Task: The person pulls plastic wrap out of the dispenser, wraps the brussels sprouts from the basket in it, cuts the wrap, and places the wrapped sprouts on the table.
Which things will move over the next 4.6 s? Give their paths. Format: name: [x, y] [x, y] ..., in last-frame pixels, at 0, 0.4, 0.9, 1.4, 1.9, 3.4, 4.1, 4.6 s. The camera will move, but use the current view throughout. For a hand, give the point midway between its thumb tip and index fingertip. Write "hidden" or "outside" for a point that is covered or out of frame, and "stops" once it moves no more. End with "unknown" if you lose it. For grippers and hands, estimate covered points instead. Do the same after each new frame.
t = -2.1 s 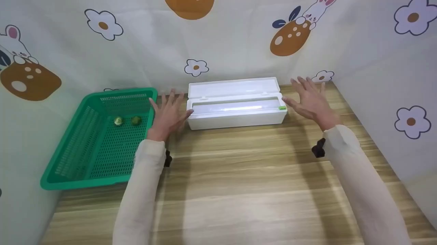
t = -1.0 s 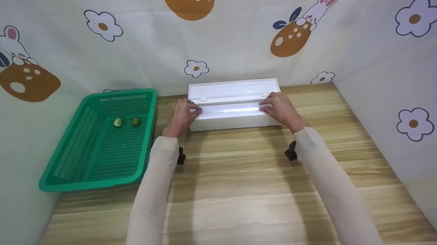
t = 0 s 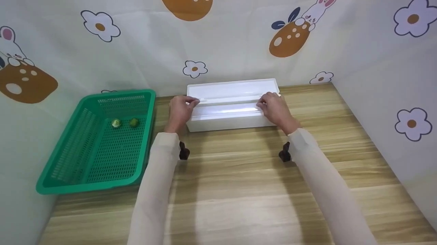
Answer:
clear plastic wrap: [230, 108] [229, 107] [233, 106] [233, 105] [234, 104] [234, 98] [235, 95] [234, 92]
left hand: [196, 103] [194, 106] [195, 103] [191, 102] [191, 99] [186, 91] [184, 85] [182, 79]
right hand: [256, 106] [256, 102] [267, 104] [271, 100] [271, 96] [276, 85] [278, 78] [279, 72]

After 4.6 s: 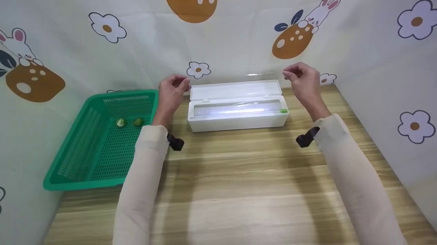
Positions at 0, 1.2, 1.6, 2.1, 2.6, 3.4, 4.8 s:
clear plastic wrap: [237, 93] [237, 86] [237, 84] [237, 81] [237, 78] [237, 75] [240, 105]
left hand: [186, 80] [183, 68] [182, 64] [181, 59] [179, 54] [177, 46] [177, 99]
right hand: [282, 73] [285, 59] [286, 55] [287, 50] [288, 45] [292, 37] [304, 96]

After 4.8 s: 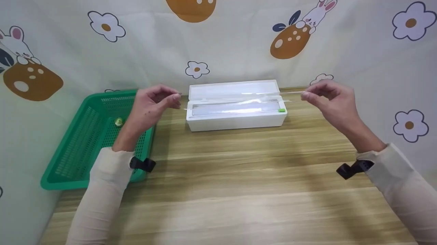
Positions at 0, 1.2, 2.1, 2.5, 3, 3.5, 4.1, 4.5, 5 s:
clear plastic wrap: [239, 103] [242, 139] [239, 148] stops
left hand: [177, 98] [195, 168] [200, 178] [196, 168] [195, 171] [195, 171] [184, 150] [159, 120] [137, 101]
right hand: [302, 95] [291, 153] [279, 171] [281, 160] [281, 165] stops

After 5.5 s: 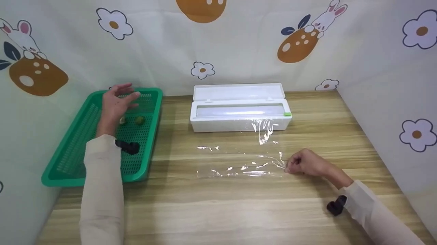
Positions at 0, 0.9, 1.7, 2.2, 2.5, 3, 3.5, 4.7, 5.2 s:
dark green brussels sprout: [140, 120] [140, 120] [141, 120] [142, 120] [142, 119] [141, 107] [135, 92] [176, 87] [197, 95]
left hand: [132, 90] [128, 104] [135, 119] [138, 121] [139, 120] [136, 109] [129, 95] [170, 88] [193, 97]

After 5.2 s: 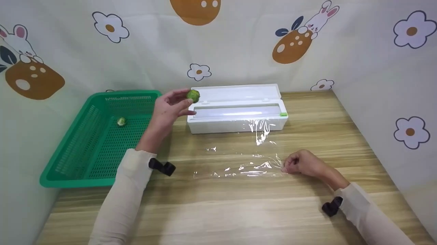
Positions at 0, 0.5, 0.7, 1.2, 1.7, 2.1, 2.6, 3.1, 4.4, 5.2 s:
clear plastic wrap: [238, 150] [238, 150] [238, 150] [241, 152] [249, 148] [247, 146] [243, 147] [242, 148] [239, 150] [239, 146]
dark green brussels sprout: [193, 96] [212, 109] [220, 115] [236, 138] [243, 150] [243, 155] [242, 158] stops
left hand: [189, 98] [208, 112] [215, 118] [232, 140] [238, 153] [239, 157] [239, 160] [237, 163] [203, 179] [200, 168]
right hand: [282, 172] [282, 172] [282, 172] [282, 172] [282, 172] [282, 172] [282, 172] [282, 172] [276, 178] [275, 165]

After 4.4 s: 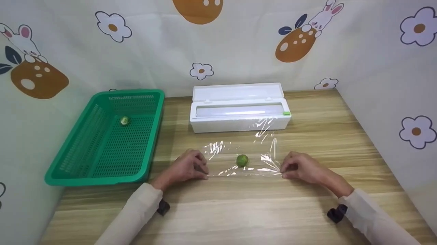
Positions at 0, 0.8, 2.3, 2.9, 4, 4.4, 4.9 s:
clear plastic wrap: [242, 149] [242, 145] [242, 144] [242, 143] [241, 142] [242, 138] [241, 137]
dark green brussels sprout: [242, 161] [242, 161] [242, 161] [242, 161] [243, 157] [241, 155] [244, 152]
left hand: [205, 178] [203, 167] [214, 155] [236, 164] [238, 162] [238, 158] [238, 155]
right hand: [279, 177] [278, 165] [270, 156] [253, 162] [242, 160] [242, 158] [242, 157]

